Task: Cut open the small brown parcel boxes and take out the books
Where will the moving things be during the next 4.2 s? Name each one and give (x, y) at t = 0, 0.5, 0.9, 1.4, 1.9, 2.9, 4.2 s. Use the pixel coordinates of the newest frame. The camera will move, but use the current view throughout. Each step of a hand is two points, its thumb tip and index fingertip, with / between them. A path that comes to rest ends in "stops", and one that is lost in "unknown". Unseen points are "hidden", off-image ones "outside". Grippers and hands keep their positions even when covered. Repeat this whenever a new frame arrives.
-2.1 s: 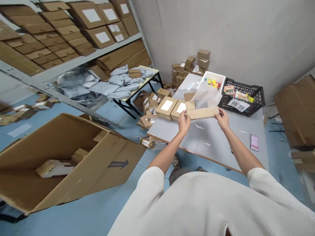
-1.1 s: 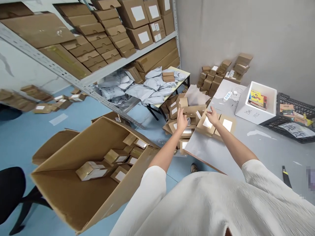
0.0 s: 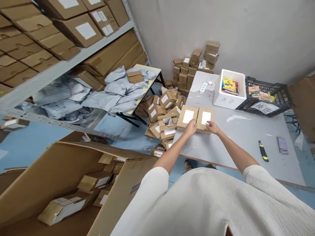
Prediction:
small brown parcel box with white labels: (205, 120) (212, 121) (224, 123) (231, 127) (232, 128) stops
left hand: (195, 125)/(198, 120) (209, 131)/(209, 128) (221, 134)/(221, 130) (228, 138)/(229, 136) (228, 138)/(228, 135) (228, 134)/(228, 127) (227, 128)/(223, 122)
right hand: (206, 126)/(205, 122) (216, 133)/(214, 128) (230, 137)/(226, 131) (237, 141)/(233, 135) (240, 136)/(237, 131) (249, 135)/(246, 132) (249, 132)/(247, 132)

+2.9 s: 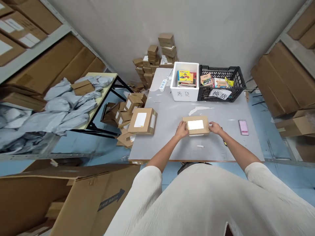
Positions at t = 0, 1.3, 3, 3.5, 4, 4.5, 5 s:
small brown parcel box with white labels: (196, 125) (196, 123) (197, 127) (197, 124) (201, 122) (199, 121) (187, 119)
left hand: (187, 131)/(187, 123) (185, 124)/(182, 119) (189, 129)/(184, 117) (187, 119)/(183, 115) (188, 125)/(188, 119) (195, 126)/(197, 120) (189, 119)/(188, 112)
right hand: (209, 127)/(209, 123) (208, 124)/(209, 124) (206, 128)/(209, 120) (210, 120)/(212, 119) (212, 125)/(211, 122) (211, 122)/(210, 120) (197, 120)/(198, 116)

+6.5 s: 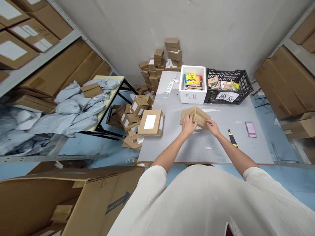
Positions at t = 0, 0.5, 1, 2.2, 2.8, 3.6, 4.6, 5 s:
small brown parcel box with white labels: (195, 119) (197, 122) (203, 124) (202, 124) (202, 124) (200, 124) (201, 125) (202, 124)
black and yellow utility knife: (232, 138) (232, 138) (232, 138) (232, 131) (211, 120) (199, 120) (200, 121) (211, 120)
left hand: (195, 121)/(194, 114) (185, 127)/(184, 120) (192, 127)/(192, 122) (197, 128)/(199, 125) (197, 133)/(200, 126) (195, 135)/(200, 128) (196, 135)/(200, 127) (197, 133)/(200, 127)
right hand: (206, 122)/(205, 121) (209, 126)/(208, 123) (220, 129)/(218, 126) (230, 136)/(230, 133) (213, 122)/(210, 120) (201, 122)/(200, 122) (205, 123)/(203, 123) (213, 123)/(211, 123)

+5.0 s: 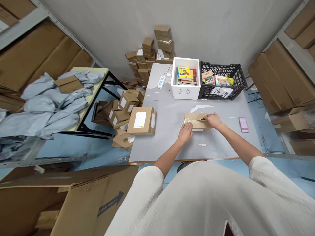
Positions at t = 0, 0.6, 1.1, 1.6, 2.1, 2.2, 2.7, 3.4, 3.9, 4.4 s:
black and yellow utility knife: (205, 118) (219, 120) (220, 120) (220, 121) (221, 125) (221, 125) (222, 127) (222, 125) (220, 125) (218, 123)
left hand: (191, 131)/(194, 124) (195, 128)/(194, 121) (204, 128)/(204, 122) (203, 128)/(203, 122) (203, 129)/(203, 122) (203, 129)/(203, 123) (203, 129)/(204, 123) (204, 126)/(204, 120) (201, 120)/(203, 117) (202, 120)/(203, 114)
right hand: (208, 120)/(205, 120) (222, 121)/(218, 121) (222, 121)/(219, 121) (222, 122)/(218, 122) (218, 126)/(217, 128) (218, 127)/(218, 129) (218, 128)/(218, 130) (219, 127)/(219, 127) (219, 127)/(216, 124) (218, 126)/(216, 122)

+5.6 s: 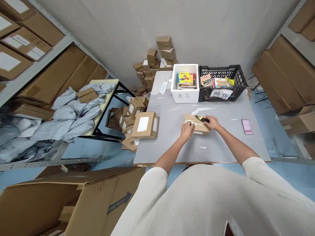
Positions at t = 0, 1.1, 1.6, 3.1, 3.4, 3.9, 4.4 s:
black and yellow utility knife: (203, 119) (206, 118) hidden (213, 126) (216, 125) (212, 127) (213, 126)
left hand: (194, 130)/(195, 126) (203, 132)/(196, 120) (196, 132)/(198, 123) (197, 133)/(199, 126) (197, 126)/(199, 120) stops

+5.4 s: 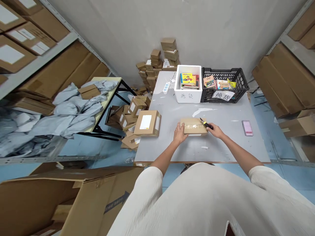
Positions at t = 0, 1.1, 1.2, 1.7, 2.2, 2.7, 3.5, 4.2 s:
small brown parcel box with white labels: (193, 127) (200, 123) (200, 123) (202, 128) (202, 121) (203, 124) stops
black and yellow utility knife: (207, 125) (214, 125) (214, 124) (219, 121) (217, 120) (217, 120) (200, 122) (199, 121)
left hand: (189, 134)/(184, 123) (195, 133)/(189, 122) (195, 133)/(189, 122) (193, 127)/(188, 121) (193, 125)/(190, 117) (194, 127)/(190, 120) (192, 124)/(193, 119) (192, 124)/(193, 119)
right hand: (207, 128)/(206, 125) (213, 127)/(214, 127) (213, 127)/(214, 126) (217, 123)/(218, 123) (215, 121)/(216, 122) (216, 121)/(216, 121) (200, 124)/(199, 124) (199, 124)/(199, 122)

